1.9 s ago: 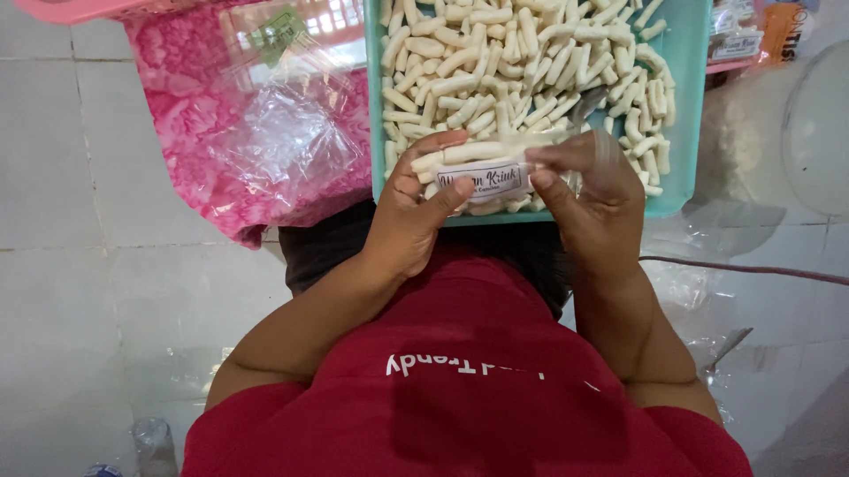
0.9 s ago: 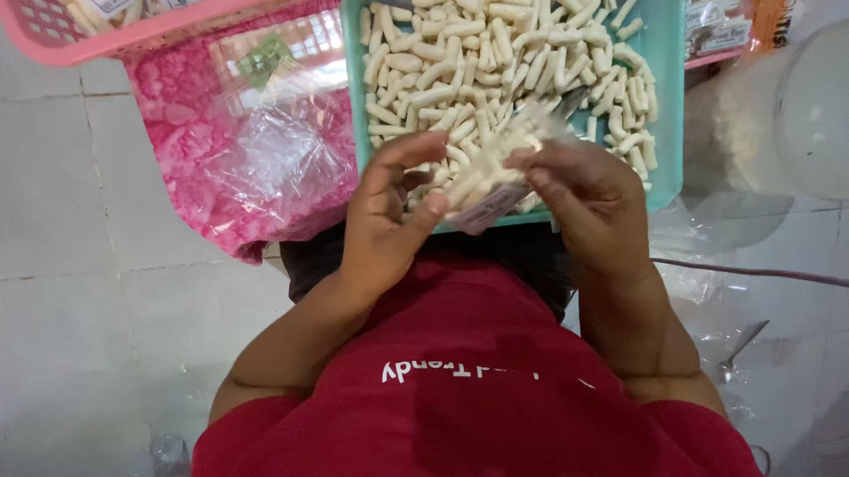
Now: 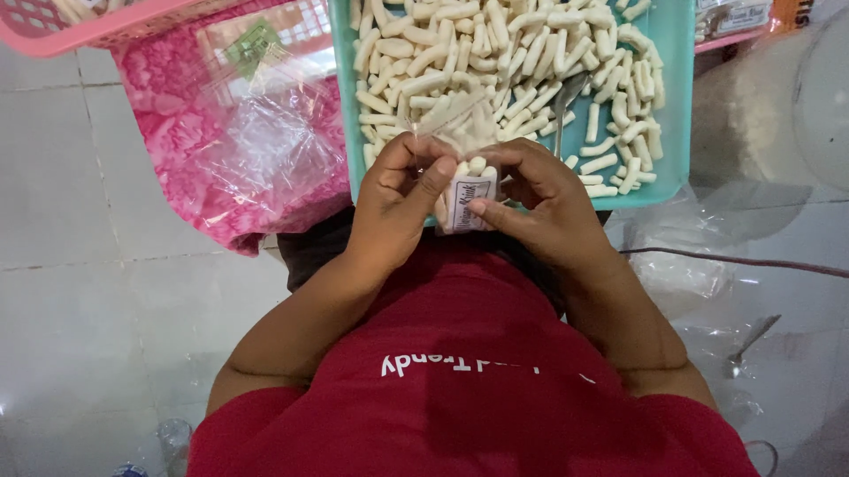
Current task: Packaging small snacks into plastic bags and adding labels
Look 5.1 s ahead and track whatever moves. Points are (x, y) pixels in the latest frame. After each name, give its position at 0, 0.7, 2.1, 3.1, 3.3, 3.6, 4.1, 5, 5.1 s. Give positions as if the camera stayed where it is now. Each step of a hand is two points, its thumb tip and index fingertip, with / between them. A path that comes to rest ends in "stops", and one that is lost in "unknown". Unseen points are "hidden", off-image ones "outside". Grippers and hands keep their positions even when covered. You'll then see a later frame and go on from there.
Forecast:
labeled clear bag of snack sticks: (467, 192) (471, 211) (468, 257) (455, 289) (448, 288) (450, 273) (467, 237) outside outside
left hand: (454, 166)/(453, 156) (466, 180)/(458, 161) (439, 234)/(444, 221) (430, 300)/(435, 291) (432, 302)/(436, 265) (451, 298)/(438, 224) (457, 248)/(443, 174) unknown
right hand: (474, 207)/(476, 160) (480, 183)/(475, 157) (485, 217)/(466, 220) (477, 296)/(455, 284) (476, 285)/(454, 273) (480, 255)/(462, 241) (504, 220)/(493, 209) (468, 259)/(451, 251) (472, 254)/(454, 246)

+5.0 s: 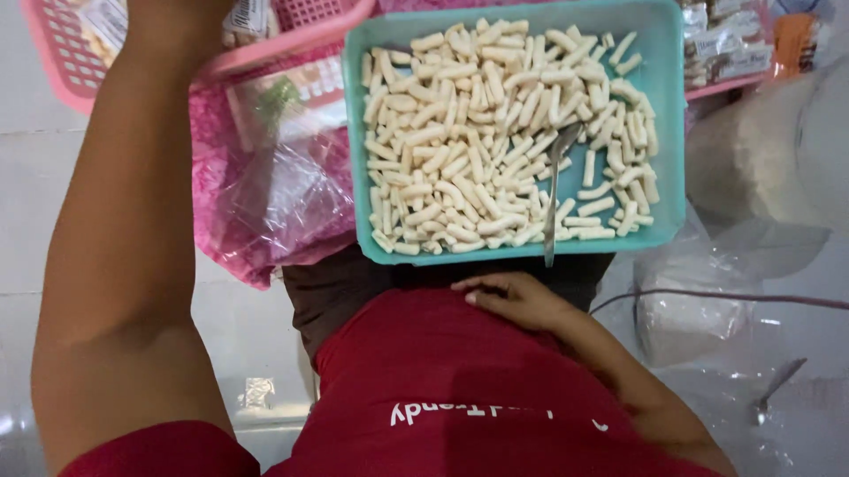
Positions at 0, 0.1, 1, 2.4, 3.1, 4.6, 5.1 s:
labeled clear bag of snack sticks: (288, 41) (270, 16) (250, 21) hidden hidden hidden hidden
unlabeled clear plastic bag: hidden hidden hidden (297, 189) (331, 285) (419, 319) (446, 311)
right hand: (475, 301)/(459, 292) (479, 296)/(463, 288) (565, 346)/(562, 357) (533, 313)/(552, 326) (500, 347)/(484, 342) (479, 299)/(474, 287) (506, 301)/(505, 293)

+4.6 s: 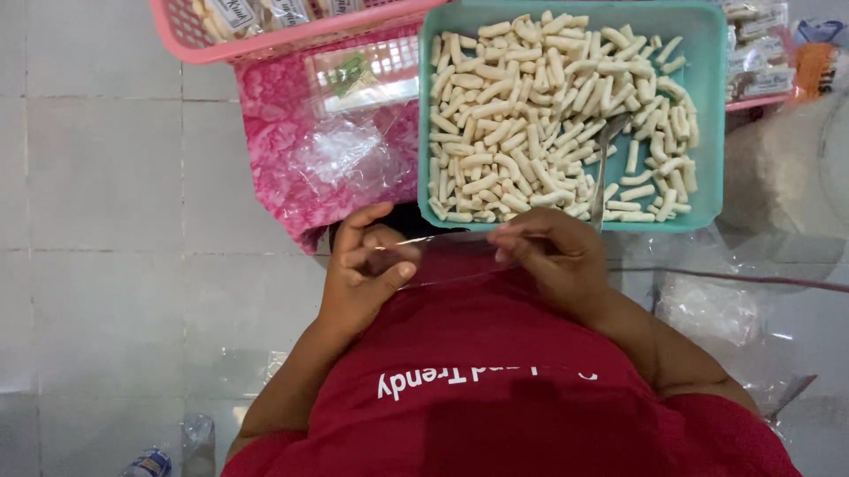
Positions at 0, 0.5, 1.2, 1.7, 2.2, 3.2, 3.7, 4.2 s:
unlabeled clear plastic bag: (444, 258) (468, 258) (451, 164) (465, 177) (483, 195) (468, 200) (472, 225) (479, 214)
left hand: (413, 266)/(388, 207) (466, 266)/(458, 273) (434, 173)/(422, 195) (457, 198)/(445, 217) (468, 214)/(455, 213) (464, 205)/(452, 214) (471, 222)/(461, 228) (455, 204)/(459, 195)
right hand: (503, 241)/(499, 229) (525, 253)/(524, 246) (565, 217)/(576, 202) (549, 198)/(540, 185) (540, 208)/(564, 179) (513, 228)/(496, 199) (527, 239)/(513, 232) (519, 226)/(508, 228)

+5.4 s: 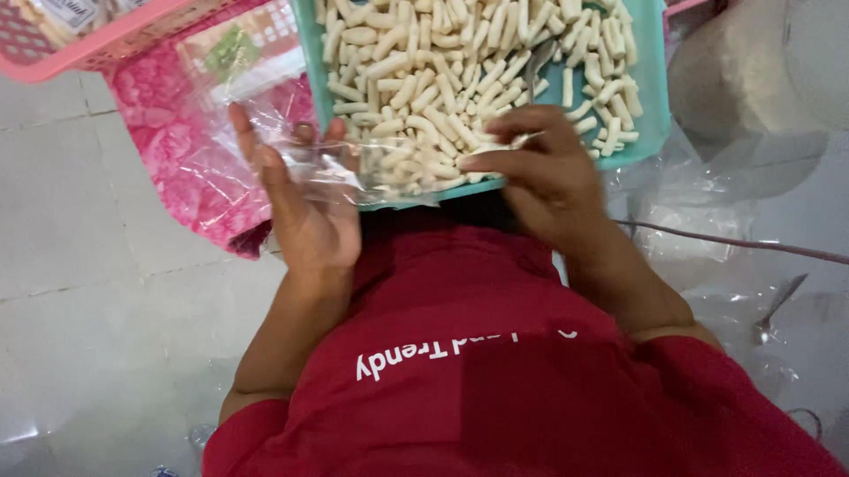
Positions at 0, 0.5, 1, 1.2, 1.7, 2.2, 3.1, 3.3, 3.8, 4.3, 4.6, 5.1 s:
unlabeled clear plastic bag: (352, 168) (340, 144) (348, 124) (355, 126) (377, 153) (290, 106) (341, 133) (348, 133) (345, 132) (358, 131) stops
metal spoon: (533, 82) (533, 82) (553, 108) (510, 139) (407, 177) (506, 140) (550, 117) (514, 115) (529, 110) (427, 140) (556, 97) (517, 89)
left hand: (270, 158)/(234, 102) (239, 119)/(221, 68) (253, 112)/(245, 65) (252, 117)/(253, 74) (298, 137)/(311, 89) (189, 132)/(197, 92) (262, 134)/(262, 101) (276, 135)/(273, 106) (269, 132)/(267, 100) (287, 129)/(289, 102) (276, 135)/(281, 102) (271, 135)/(268, 102)
right hand: (513, 177)/(469, 166) (524, 185)/(503, 184) (649, 146)/(676, 136) (670, 184)/(679, 179) (475, 201)/(474, 202) (610, 176)/(619, 169) (610, 106)/(616, 82) (565, 100)/(573, 74) (603, 84)/(612, 55) (511, 157)/(517, 147) (666, 127)/(681, 113) (568, 68)/(572, 41)

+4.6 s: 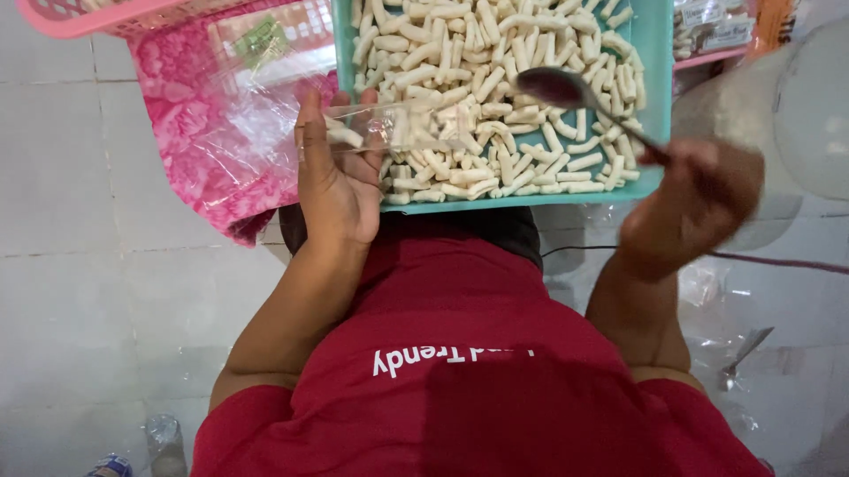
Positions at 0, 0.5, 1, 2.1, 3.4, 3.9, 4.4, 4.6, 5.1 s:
unlabeled clear plastic bag: (385, 129) (382, 127) (375, 119) (407, 115) (413, 111) (399, 110) (386, 108) (380, 106) (404, 109)
metal spoon: (610, 117) (552, 110) (572, 109) (623, 116) (515, 96) (623, 112) (553, 99) (566, 101) (583, 90)
left hand: (309, 123)/(313, 93) (306, 122)/(300, 90) (304, 120)/(295, 93) (340, 117)/(351, 88) (346, 121)/(352, 91) (325, 119)/(332, 79) (308, 123)/(301, 88) (301, 124)/(289, 87) (339, 124)/(323, 83)
right hand: (684, 161)/(701, 150) (593, 98)/(599, 75) (630, 97)/(641, 69) (679, 112)/(698, 83) (600, 144)/(623, 113) (701, 101)/(721, 73) (602, 86)/(608, 62) (626, 85)/(633, 61) (660, 84)/(694, 54)

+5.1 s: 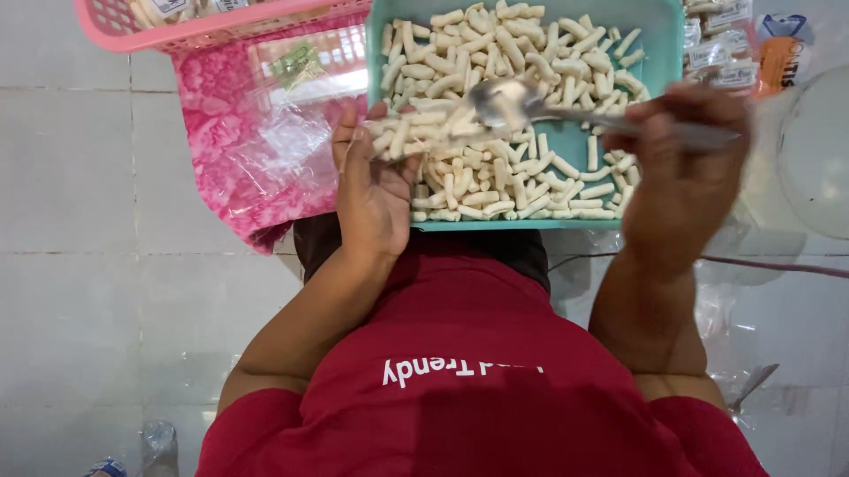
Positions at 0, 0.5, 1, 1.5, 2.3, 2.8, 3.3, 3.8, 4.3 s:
unlabeled clear plastic bag: (424, 130) (418, 138) (401, 135) (405, 137) (428, 156) (404, 146) (400, 146) (400, 138) (415, 139)
metal spoon: (590, 119) (655, 134) (548, 147) (608, 123) (507, 172) (596, 165) (558, 164) (587, 135) (590, 127)
left hand: (365, 139)/(352, 103) (341, 135)/(358, 108) (332, 138)/(328, 105) (344, 135)/(336, 104) (365, 134)/(384, 107) (347, 133)/(357, 104) (327, 138)/(333, 106) (323, 136)/(322, 101) (348, 138)/(346, 102)
right hand: (659, 118)/(689, 93) (733, 166)/(772, 141) (589, 128)/(594, 104) (679, 106)/(701, 79) (558, 216)/(564, 221) (690, 219)/(711, 221) (592, 147)/(595, 121) (660, 122)/(674, 94) (676, 126)/(698, 89)

